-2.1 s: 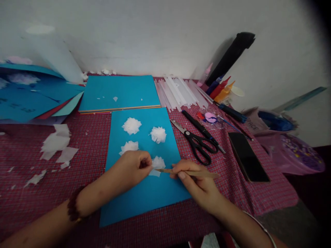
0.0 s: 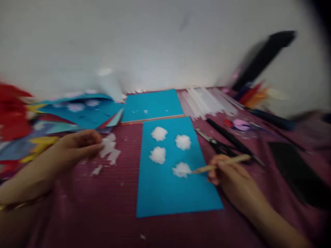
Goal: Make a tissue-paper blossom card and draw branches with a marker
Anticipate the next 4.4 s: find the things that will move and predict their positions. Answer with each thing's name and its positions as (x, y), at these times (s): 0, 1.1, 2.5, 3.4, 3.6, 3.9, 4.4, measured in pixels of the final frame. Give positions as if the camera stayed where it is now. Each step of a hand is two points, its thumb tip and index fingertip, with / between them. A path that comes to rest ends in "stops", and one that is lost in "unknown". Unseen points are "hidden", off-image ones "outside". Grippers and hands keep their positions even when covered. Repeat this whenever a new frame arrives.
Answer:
pointed wooden stick: (220, 165) (217, 168) (220, 170) (225, 171) (224, 168) (225, 170) (225, 166)
small white tissue piece: (104, 144) (178, 201) (186, 177) hidden hidden hidden hidden
left hand: (110, 150)/(105, 151) (174, 196)/(179, 203) (178, 175)/(181, 174) (173, 176)/(178, 174) (181, 179)/(182, 179) (182, 178)/(180, 180) (177, 167)/(178, 171)
right hand: (219, 162)/(215, 166) (211, 165)/(206, 170) (211, 168)/(207, 173) (218, 166)/(212, 173) (215, 164)/(211, 169) (217, 165)/(214, 171) (218, 161)/(216, 165)

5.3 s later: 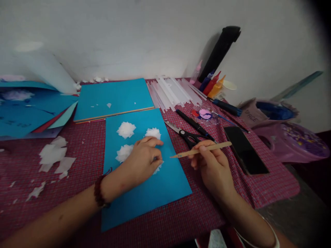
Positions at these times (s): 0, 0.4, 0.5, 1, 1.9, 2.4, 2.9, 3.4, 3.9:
pointed wooden stick: (201, 150) (184, 168) (183, 162) (181, 157) hidden hidden (183, 165) (180, 160) (192, 161)
small white tissue piece: hidden hidden hidden hidden (45, 172) (60, 164) (114, 180) (154, 195) (157, 173)
left hand: (161, 158)/(160, 165) (125, 173)/(130, 168) (110, 198)/(117, 190) (145, 180)/(156, 181) (81, 206)/(73, 217) (60, 169)/(70, 171) (112, 177)/(116, 183) (148, 186)/(148, 195) (148, 167)/(148, 171)
right hand: (198, 146)/(196, 150) (178, 166)/(171, 172) (178, 161)/(172, 165) (176, 155)/(172, 158) unknown

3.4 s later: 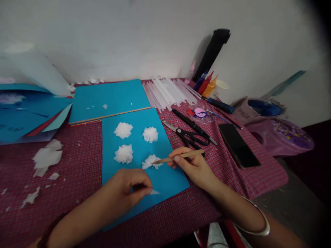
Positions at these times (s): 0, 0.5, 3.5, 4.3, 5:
pointed wooden stick: (178, 157) (190, 158) (189, 154) (181, 181) (184, 160)
small white tissue piece: (154, 192) (156, 171) hidden hidden hidden
left hand: (148, 184)/(148, 193) (147, 166)/(148, 170) unknown
right hand: (173, 157)/(170, 157) (181, 156)/(178, 159) (182, 154)/(180, 158) (174, 181)/(166, 184) (180, 158)/(177, 161)

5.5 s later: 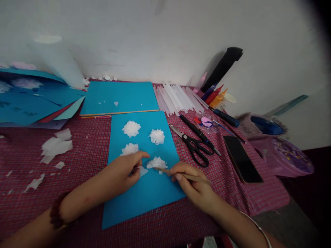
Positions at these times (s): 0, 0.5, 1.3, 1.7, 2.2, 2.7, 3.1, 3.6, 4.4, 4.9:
pointed wooden stick: (184, 176) (184, 165) (185, 177) (184, 197) (185, 178) (185, 162) (185, 151) (190, 174) (190, 173) (198, 175)
small white tissue piece: (143, 171) (154, 181) (155, 171) hidden hidden hidden hidden hidden hidden hidden
small white tissue piece: hidden hidden hidden hidden hidden (64, 135) (59, 135) (138, 170) (157, 191) (159, 172)
left hand: (139, 169)/(149, 160) (150, 175)/(152, 182) (157, 159)/(154, 161) (156, 156)/(154, 162) (132, 200)/(130, 199) (67, 131)/(62, 135) (63, 133)/(50, 138) (138, 167)/(137, 173) (149, 185)/(148, 194) (153, 167)/(151, 172)
right hand: (177, 175)/(169, 177) (180, 162)/(176, 164) (178, 176)/(171, 177) (176, 185)/(167, 186) unknown

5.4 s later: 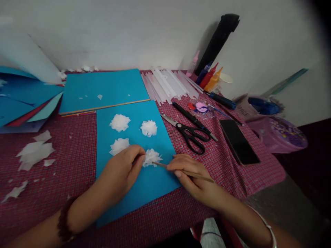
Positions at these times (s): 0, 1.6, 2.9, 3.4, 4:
pointed wooden stick: (184, 172) (190, 167) (181, 166) (186, 174) (176, 179)
small white tissue piece: (43, 136) (42, 136) (146, 196) (147, 166) hidden
left hand: (144, 156)/(144, 160) (41, 132)/(27, 144) (143, 185)/(139, 191) (142, 160)/(143, 165) (143, 154)/(144, 159)
right hand: (176, 173)/(167, 173) (181, 167)/(175, 167) (175, 167)/(165, 166) (179, 175)/(169, 173) (170, 180)/(160, 178)

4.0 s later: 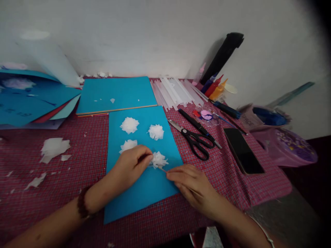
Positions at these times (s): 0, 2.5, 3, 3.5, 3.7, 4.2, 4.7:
pointed wooden stick: (181, 182) hidden hidden (193, 172) (190, 174) (191, 168) (192, 174)
small white tissue piece: hidden (50, 144) (53, 145) (113, 174) (151, 191) (161, 176) (158, 168)
left hand: (151, 156)/(150, 160) (50, 143)/(51, 145) (56, 139)/(50, 144) unknown

